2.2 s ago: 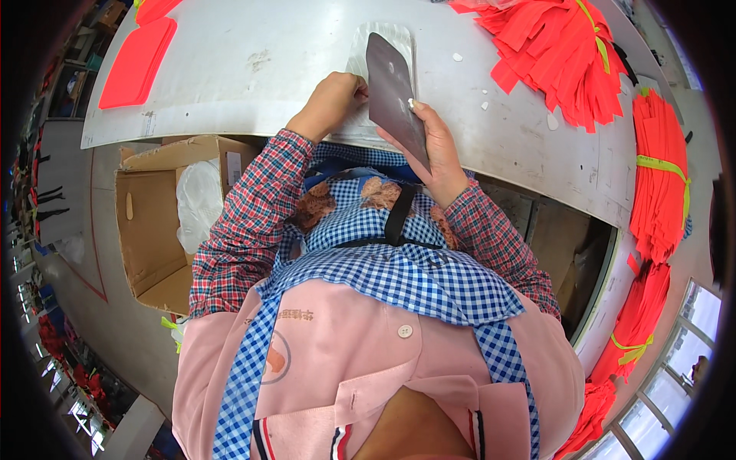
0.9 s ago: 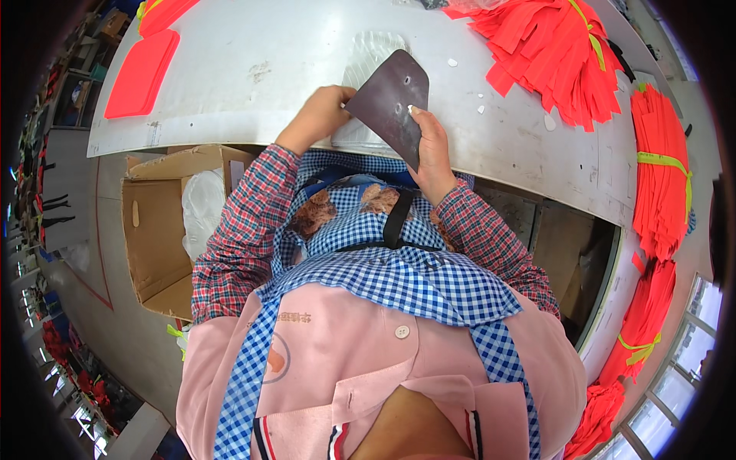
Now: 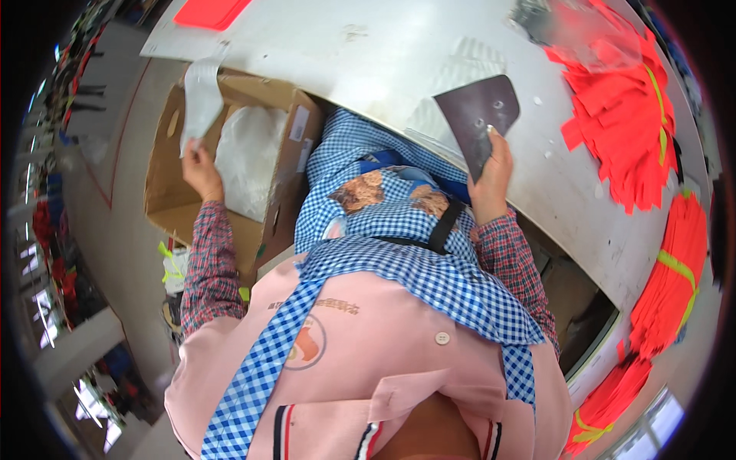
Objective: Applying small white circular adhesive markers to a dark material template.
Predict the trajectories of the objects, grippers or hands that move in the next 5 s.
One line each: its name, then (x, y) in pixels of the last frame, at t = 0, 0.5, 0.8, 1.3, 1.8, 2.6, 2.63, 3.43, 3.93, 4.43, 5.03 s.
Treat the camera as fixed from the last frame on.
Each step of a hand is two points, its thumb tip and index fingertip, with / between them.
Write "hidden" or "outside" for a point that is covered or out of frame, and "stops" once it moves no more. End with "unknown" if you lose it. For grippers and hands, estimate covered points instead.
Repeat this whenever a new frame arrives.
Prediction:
dark template with two holes: (478, 118) (483, 121) (477, 123) (478, 103) (506, 102) (592, 194) (589, 194) (620, 232) (569, 169) (495, 117) (506, 113)
small white chalk piece: (490, 128) (494, 132) (502, 131) (497, 110) (529, 108) (596, 209) (593, 210) (585, 195) (579, 184) (514, 125) (528, 119)
translucent striped plastic sheet: (201, 101) (246, 150) (264, 142) stops
translucent striped plastic sheet: hidden hidden hidden (545, 114) (545, 114) (545, 114) (545, 114) (588, 216) (494, 103) (460, 99) (475, 94)
left hand: (201, 143)/(195, 139) (272, 173)/(266, 173) (235, 115)/(221, 108) (436, 120)/(435, 99) (458, 122)/(458, 105) (534, 178)/(540, 157) (534, 181)/(541, 160) (566, 188)/(555, 181) (424, 112)/(410, 113) (410, 124)/(405, 126) (414, 97)/(404, 80)
right hand: (493, 131)/(485, 126) (497, 134)/(489, 130) (504, 135)/(499, 134) (499, 111)/(496, 112) (528, 114)/(523, 111) (595, 208)/(594, 207) (593, 209)/(591, 208) (618, 248)/(616, 242) (580, 186)/(577, 185) (517, 128)/(514, 128) (529, 122)/(526, 122)

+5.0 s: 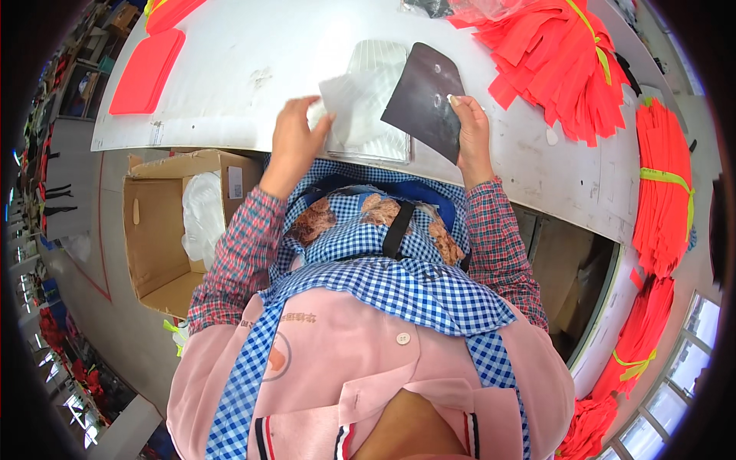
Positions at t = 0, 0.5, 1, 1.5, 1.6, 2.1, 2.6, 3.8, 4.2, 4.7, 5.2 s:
dark template with two holes: (427, 100) (413, 104) (464, 95) (472, 112) (470, 112) (476, 112) (393, 100) (384, 100) (383, 98) stops
small white chalk piece: (451, 98) (431, 104) (480, 107) (485, 113) (486, 115) (491, 122) (413, 96) (399, 96) (394, 95) stops
translucent striped plastic sheet: (361, 103) (477, 106) (477, 106) (477, 100) (472, 99) (475, 75) (344, 113) (340, 96) (336, 99) hidden hidden
left hand: (334, 119)/(321, 105) (364, 80)/(355, 69) (420, 80)/(402, 63) (414, 71)/(412, 58) (415, 74)/(412, 58) (393, 52)/(389, 46) (330, 108)/(323, 113) (340, 108)/(340, 116) (339, 120)/(336, 128) (341, 131)/(338, 138) (339, 137)/(332, 133)
right hand: (452, 100)/(450, 101) (434, 105)/(433, 108) (482, 108)/(477, 107) (490, 122)/(483, 121) (490, 124)/(484, 123) (493, 124)/(488, 122) (416, 99)/(416, 102) (401, 100)/(403, 103) (396, 97)/(400, 100) stops

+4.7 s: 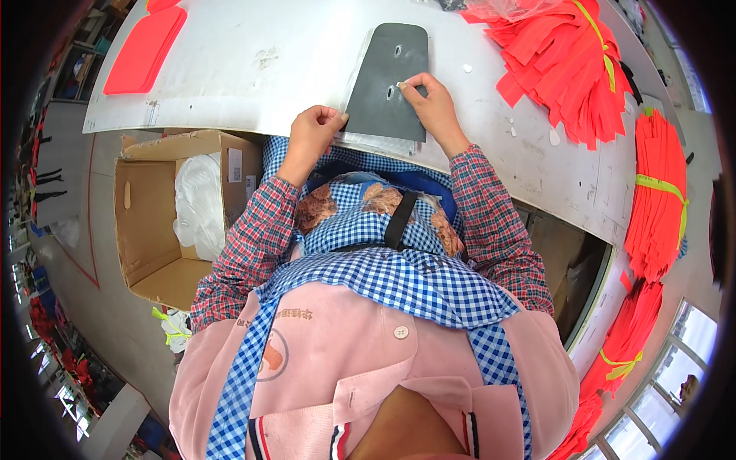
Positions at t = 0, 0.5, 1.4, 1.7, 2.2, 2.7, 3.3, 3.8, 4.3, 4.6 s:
small white chalk piece: (399, 84) (396, 82) (397, 96) (394, 101) (399, 103) (400, 101) (404, 100) stops
left hand: (344, 116)/(340, 123) (342, 123)/(335, 118) (359, 150)/(364, 124) (357, 149)/(359, 129) (359, 148)/(355, 132) unknown
right hand: (401, 87)/(407, 89) (399, 85)/(406, 86) (400, 99)/(405, 99) (397, 104)/(404, 105) (402, 106)/(408, 106) (404, 104)/(410, 106) (407, 102)/(413, 104) (407, 105)/(413, 107) (410, 103)/(417, 103) (411, 103)/(418, 102)

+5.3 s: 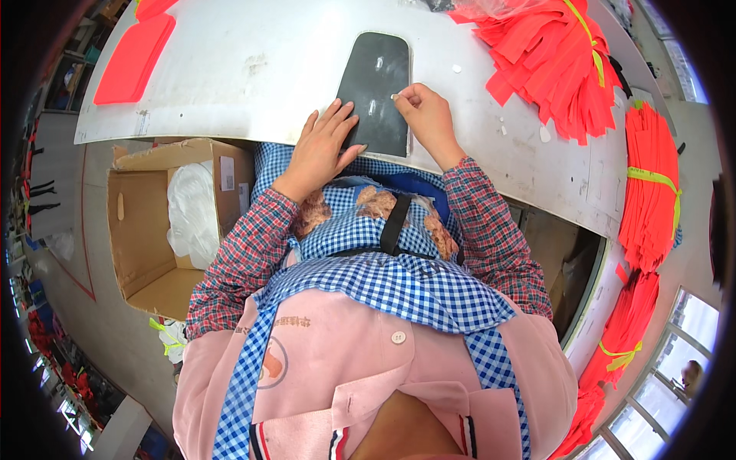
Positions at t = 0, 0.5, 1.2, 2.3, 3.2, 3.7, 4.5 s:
dark template with two holes: (374, 94) (374, 94) (374, 94) (374, 94) (375, 79) (382, 89) (381, 76)
small white chalk piece: (393, 97) (374, 103) (375, 104) (383, 65) (401, 83) (393, 92) (396, 78)
translucent striped plastic sheet: hidden hidden hidden hidden (377, 137) (372, 144) (332, 74)
right hand: (397, 101)/(402, 102) (376, 103)/(386, 105) (375, 102)/(386, 107) (381, 60)/(392, 67) (408, 81)/(406, 83) (395, 93)/(392, 97) (400, 79)/(397, 83)

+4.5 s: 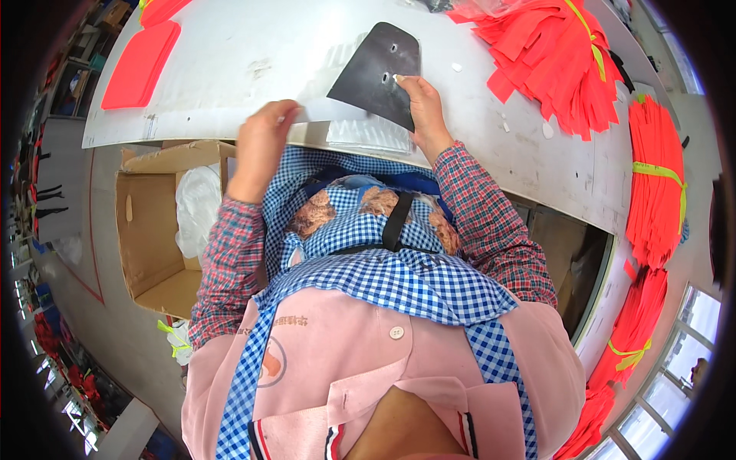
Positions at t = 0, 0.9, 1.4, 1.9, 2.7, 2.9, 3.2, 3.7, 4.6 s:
dark template with two holes: (381, 76) (385, 82) (383, 83) (380, 84) (408, 80) (407, 82) (402, 82) (380, 86) (376, 90)
small white chalk piece: (396, 77) (397, 84) (396, 85) (394, 85) (424, 83) (422, 85) (421, 82) (391, 83) (402, 101)
translucent striped plastic sheet: (331, 75) (190, 199) (199, 213) stops
left hand: (290, 114)/(290, 108) (198, 228)/(199, 229) (220, 246)/(218, 245) (183, 212)/(183, 215) (367, 140)/(335, 107) (367, 142)/(335, 109) (362, 141)/(333, 108) (325, 140)/(322, 102) (350, 144)/(350, 120)
right hand: (400, 78)/(397, 82) (400, 85)/(400, 87) (401, 85)/(399, 88) (395, 85)/(396, 88) (427, 86)/(425, 87) (427, 87)/(424, 88) (425, 85)/(424, 87) (396, 86)/(398, 88) (403, 104)/(411, 105)

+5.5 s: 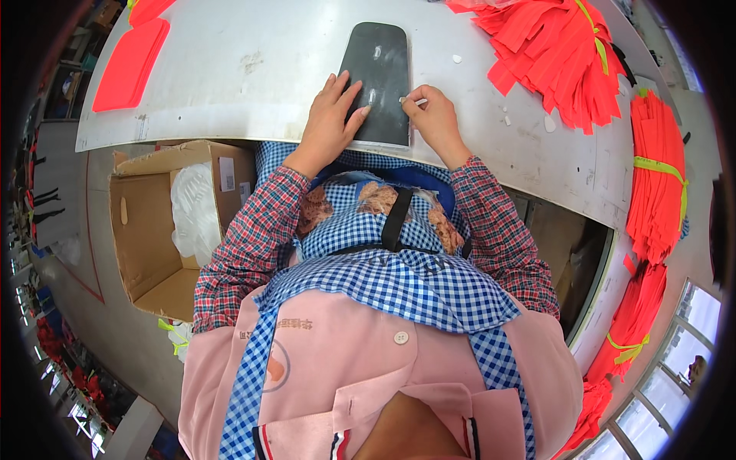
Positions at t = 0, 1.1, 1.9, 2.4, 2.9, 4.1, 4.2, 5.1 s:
small white chalk piece: (401, 100) (380, 94) (374, 97) (382, 63) (379, 56) (393, 60) (392, 58) (371, 80)
right hand: (404, 104)/(410, 105) (384, 96)/(389, 97) (373, 92)/(387, 96) (379, 65)/(388, 72) (379, 48)/(389, 53) (396, 61)/(403, 62) (395, 61)/(401, 62) (378, 82)/(385, 84)

